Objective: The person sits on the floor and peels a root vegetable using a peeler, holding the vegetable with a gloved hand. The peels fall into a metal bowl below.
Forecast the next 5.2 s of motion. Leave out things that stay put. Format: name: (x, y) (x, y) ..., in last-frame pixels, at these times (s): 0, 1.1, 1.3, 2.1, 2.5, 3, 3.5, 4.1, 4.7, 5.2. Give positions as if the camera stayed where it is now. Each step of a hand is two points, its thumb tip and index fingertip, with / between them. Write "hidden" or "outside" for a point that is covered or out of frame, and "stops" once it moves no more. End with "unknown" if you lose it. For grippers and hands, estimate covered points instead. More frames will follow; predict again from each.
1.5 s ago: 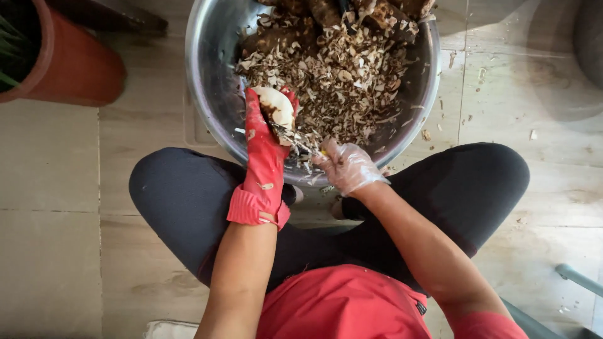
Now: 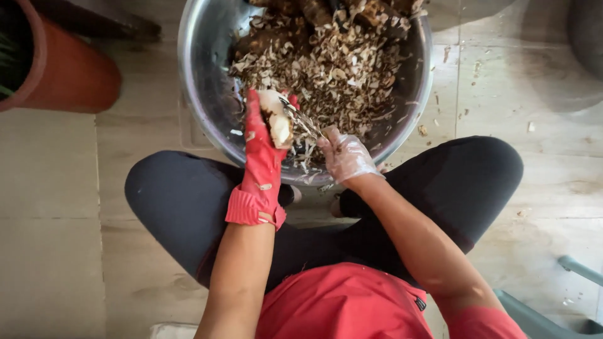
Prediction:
partly peeled white root vegetable: (276, 119) (288, 123) (290, 119) (293, 129) (293, 129) (284, 124) (289, 133) (285, 123) (294, 131) (288, 134)
metal peeler with yellow handle: (306, 123) (307, 108) (294, 136) (310, 106) (319, 101) (296, 146) (310, 110) (297, 141) (320, 100) (312, 119)
left hand: (255, 92)/(274, 87) (260, 99)/(279, 92) (267, 96)/(280, 103) (276, 90)/(293, 99) (273, 97)/(290, 99) (261, 101)/(292, 104) (284, 113)/(296, 116) (270, 100)/(292, 105) (279, 98)/(307, 109) (278, 103)/(299, 111)
right hand: (316, 147)/(321, 145) (314, 131)/(320, 132) (303, 144)/(318, 146) (320, 128)/(326, 127) (321, 125)/(327, 127) (311, 152)/(320, 145) (317, 135)/(329, 137) (312, 154)/(312, 145) (323, 127)/(334, 136) (325, 135)/(335, 135)

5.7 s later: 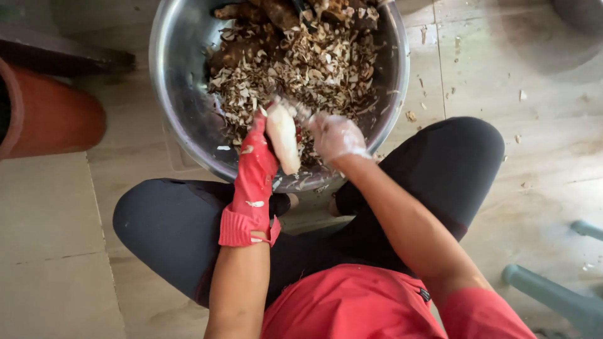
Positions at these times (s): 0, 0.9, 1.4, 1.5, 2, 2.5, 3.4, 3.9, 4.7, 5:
partly peeled white root vegetable: (283, 137) (269, 136) (276, 135) (275, 142) (276, 135) (264, 127) (280, 136) (278, 139) (254, 123) (256, 127)
metal peeler with yellow handle: (299, 111) (290, 123) (283, 135) (291, 111) (292, 118) (273, 155) (282, 134) (305, 96) (282, 155) (279, 161)
left hand: (261, 105)/(281, 109) (257, 114)/(263, 118) (259, 104)/(283, 108) (258, 104)/(282, 109) (262, 106)/(284, 108) (246, 101)/(271, 102) (265, 109)/(286, 112) (252, 106)/(290, 112) (228, 107)/(253, 102) (228, 106)/(251, 97)
right hand: (305, 131)/(317, 138) (300, 161)/(311, 158) (299, 150)/(312, 149) (302, 138)/(314, 139) (303, 137)/(309, 136) (293, 162)/(304, 159) (304, 146)/(318, 147) (312, 120)/(322, 122) (302, 166)/(308, 157) (302, 168)/(311, 158)

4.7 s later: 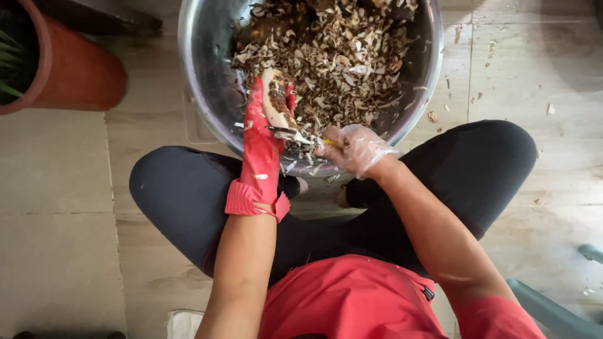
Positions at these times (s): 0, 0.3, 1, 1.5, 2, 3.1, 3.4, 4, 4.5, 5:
partly peeled white root vegetable: (275, 102) (277, 106) (281, 104) (288, 109) (293, 114) (311, 122) (288, 112) (281, 104) (267, 95) (268, 99)
metal peeler with yellow handle: (301, 137) (297, 143) (304, 138) (307, 130) (310, 119) (341, 85) (316, 114) (316, 126) (301, 137) (303, 131)
left hand: (252, 82)/(277, 80) (253, 81)/(276, 75) (265, 80)/(293, 83) (269, 81)/(300, 87) (274, 85)/(295, 86) (289, 88)/(316, 98) (266, 88)/(294, 97) (265, 78)/(282, 74) (245, 75)/(253, 71) (242, 77)/(263, 75)
right hand: (320, 150)/(327, 143) (319, 152)/(330, 144) (322, 150)/(332, 144) (321, 144)/(333, 141) (323, 134)/(338, 132) (336, 110)/(346, 121) (327, 132)/(338, 134) (329, 139)/(334, 138) (318, 150)/(331, 143) (318, 149)/(331, 141)

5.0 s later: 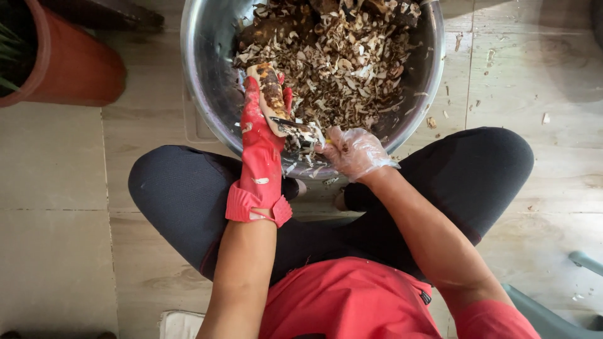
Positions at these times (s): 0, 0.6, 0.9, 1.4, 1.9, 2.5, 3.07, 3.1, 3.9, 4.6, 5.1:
partly peeled white root vegetable: (270, 98) (271, 97) (286, 104) (279, 99) (280, 100) (290, 113) (285, 107) (285, 107) (287, 105) (275, 97) (280, 101)
metal peeler with yellow handle: (304, 132) (301, 136) (311, 122) (303, 136) (307, 136) (312, 119) (310, 124) (310, 123) (320, 101) (303, 137) (309, 133)
left hand: (246, 75)/(267, 75) (248, 75)/(252, 72) (263, 81)/(283, 76) (259, 73)/(286, 76) (263, 77)/(278, 75) (274, 82)/(288, 79) (261, 82)/(274, 83) (262, 84)/(274, 85) (268, 76)/(285, 71) (249, 82)/(272, 70) (259, 77)/(280, 72)
right hand: (320, 150)/(332, 143) (316, 152)/(328, 144) (319, 145)/(333, 142) (317, 150)/(331, 144) (324, 148)/(333, 142) (323, 137)/(339, 133) (329, 141)/(344, 137) (328, 141)/(344, 138) (338, 126)/(346, 128) (318, 149)/(333, 144) (325, 146)/(335, 142)

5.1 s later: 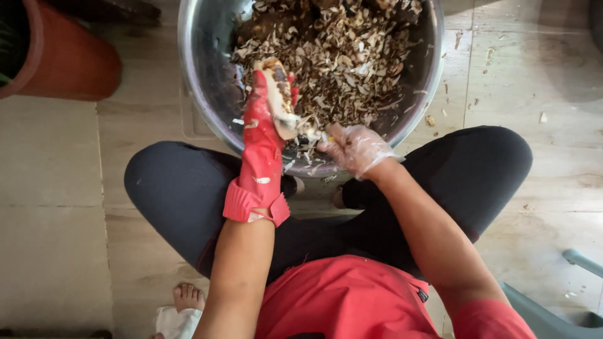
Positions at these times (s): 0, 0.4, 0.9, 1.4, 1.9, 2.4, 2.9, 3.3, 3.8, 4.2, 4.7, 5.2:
partly peeled white root vegetable: (278, 98) (289, 106) (272, 97) (299, 114) (274, 98) (283, 99) (303, 119) (293, 109) (314, 121) (293, 107) (301, 113) (305, 115)
metal peeler with yellow handle: (307, 131) (310, 115) (302, 131) (324, 95) (305, 125) (309, 111) (321, 95) (311, 117) (338, 82) (311, 111) (319, 102) (319, 99)
left hand: (256, 73)/(277, 69) (268, 77)/(283, 71) (245, 78)/(269, 64) (273, 89)/(295, 80) (252, 80)/(282, 67) (257, 79)/(288, 67) (284, 89)/(309, 84) (277, 77)/(298, 75) (299, 88)/(318, 88) (272, 91)/(285, 91) (287, 92)/(285, 92) (305, 90)/(297, 87)
right hand: (323, 144)/(333, 139) (318, 135)/(336, 133) (322, 145)/(331, 140) (330, 119)/(346, 121) (323, 143)/(327, 139) (315, 133)/(328, 130) (332, 119)/(348, 119) (330, 135)/(337, 126) (332, 115)/(345, 117) (327, 131)/(341, 129) (328, 126)/(343, 130) (328, 115)/(342, 121)

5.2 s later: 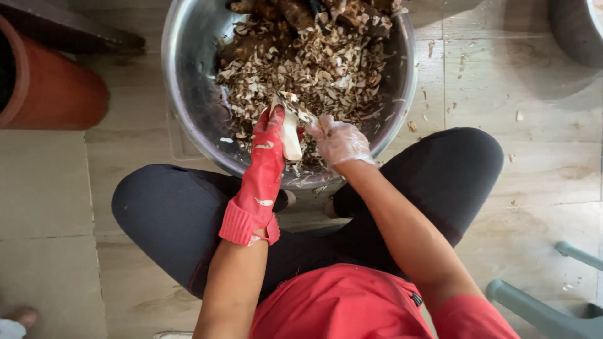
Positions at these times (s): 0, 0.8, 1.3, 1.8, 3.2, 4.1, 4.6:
partly peeled white root vegetable: (289, 129) (276, 122) (281, 125) (293, 132) (279, 127) (288, 131) (285, 130)
metal peeler with yellow handle: (301, 113) (298, 126) (307, 110) (315, 102) (304, 117) (298, 118) (302, 109)
left hand: (287, 105)/(280, 103) (258, 96)/(279, 91) (272, 98)/(293, 102) (281, 106)/(298, 106) (277, 106)/(311, 124) (279, 112)/(299, 129) (278, 107)/(305, 124)
right hand: (311, 127)/(326, 132) (313, 141)/(328, 140) (316, 130)/(329, 131) (322, 119)/(334, 123) (319, 128)/(325, 126) (324, 116)/(334, 116) (315, 125)/(325, 125)

